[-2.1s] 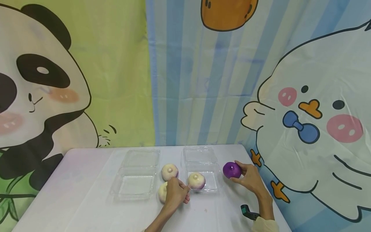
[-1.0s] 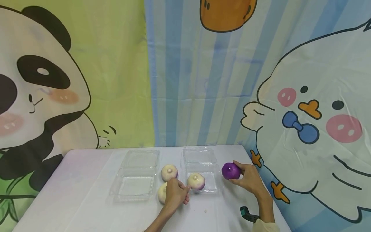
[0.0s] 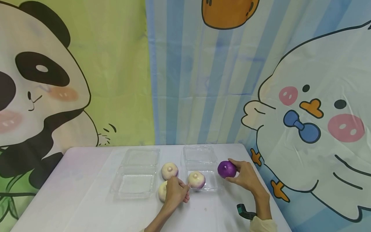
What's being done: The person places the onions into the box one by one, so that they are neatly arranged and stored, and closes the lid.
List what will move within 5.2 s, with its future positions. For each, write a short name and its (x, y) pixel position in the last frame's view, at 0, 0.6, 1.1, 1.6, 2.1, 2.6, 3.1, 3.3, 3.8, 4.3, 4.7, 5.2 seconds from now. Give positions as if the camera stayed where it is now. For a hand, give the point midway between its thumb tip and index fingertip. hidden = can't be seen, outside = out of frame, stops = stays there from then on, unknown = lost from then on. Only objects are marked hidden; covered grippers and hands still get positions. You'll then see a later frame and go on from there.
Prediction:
purple onion: (227, 169) (223, 170) (222, 170) (221, 171) (219, 173) (218, 174) (216, 175) (216, 176) (215, 177) stops
right hand: (226, 170) (223, 170) (221, 171) (219, 172) (218, 174) (216, 176) (215, 177) (214, 177) (213, 178) stops

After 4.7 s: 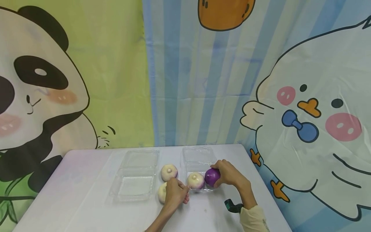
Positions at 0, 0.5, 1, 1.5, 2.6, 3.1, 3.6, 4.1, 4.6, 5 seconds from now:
right hand: (211, 178) (209, 179) (209, 180) (209, 180) (212, 161) (218, 156) (218, 157) (216, 155) (218, 153) (218, 151)

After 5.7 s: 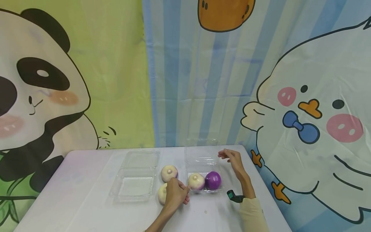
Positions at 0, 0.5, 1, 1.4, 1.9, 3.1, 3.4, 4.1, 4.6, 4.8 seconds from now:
right hand: (221, 152) (222, 154) (222, 155) (222, 157) (223, 159) (222, 164) (221, 165) stops

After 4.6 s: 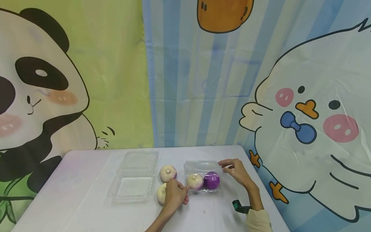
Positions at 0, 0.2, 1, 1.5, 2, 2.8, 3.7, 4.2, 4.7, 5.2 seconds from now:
right hand: (219, 167) (220, 168) (219, 170) (220, 170) (219, 170) (220, 170) (224, 181) (223, 184) (223, 186) (222, 189)

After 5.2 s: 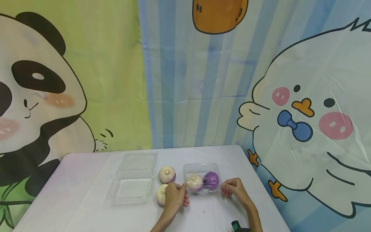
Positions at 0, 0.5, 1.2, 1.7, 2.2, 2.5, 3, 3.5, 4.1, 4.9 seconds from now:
clear plastic clamshell box: (202, 179) (202, 178) (202, 178) (202, 178) (202, 178) (203, 176) (206, 172) stops
left hand: (185, 190) (185, 191) (186, 191) (186, 192) (186, 192) (188, 189) (190, 183) (190, 184) (185, 182) (139, 174)
right hand: (221, 188) (221, 189) (220, 189) (220, 189) (220, 189) (222, 187) (224, 182) stops

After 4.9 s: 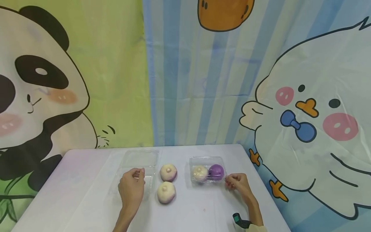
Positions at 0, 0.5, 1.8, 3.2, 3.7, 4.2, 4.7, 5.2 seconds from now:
left hand: (141, 171) (111, 175) (107, 189) stops
right hand: (225, 180) (225, 179) (235, 168) (216, 167) (210, 169) (202, 172) (194, 174) (186, 179)

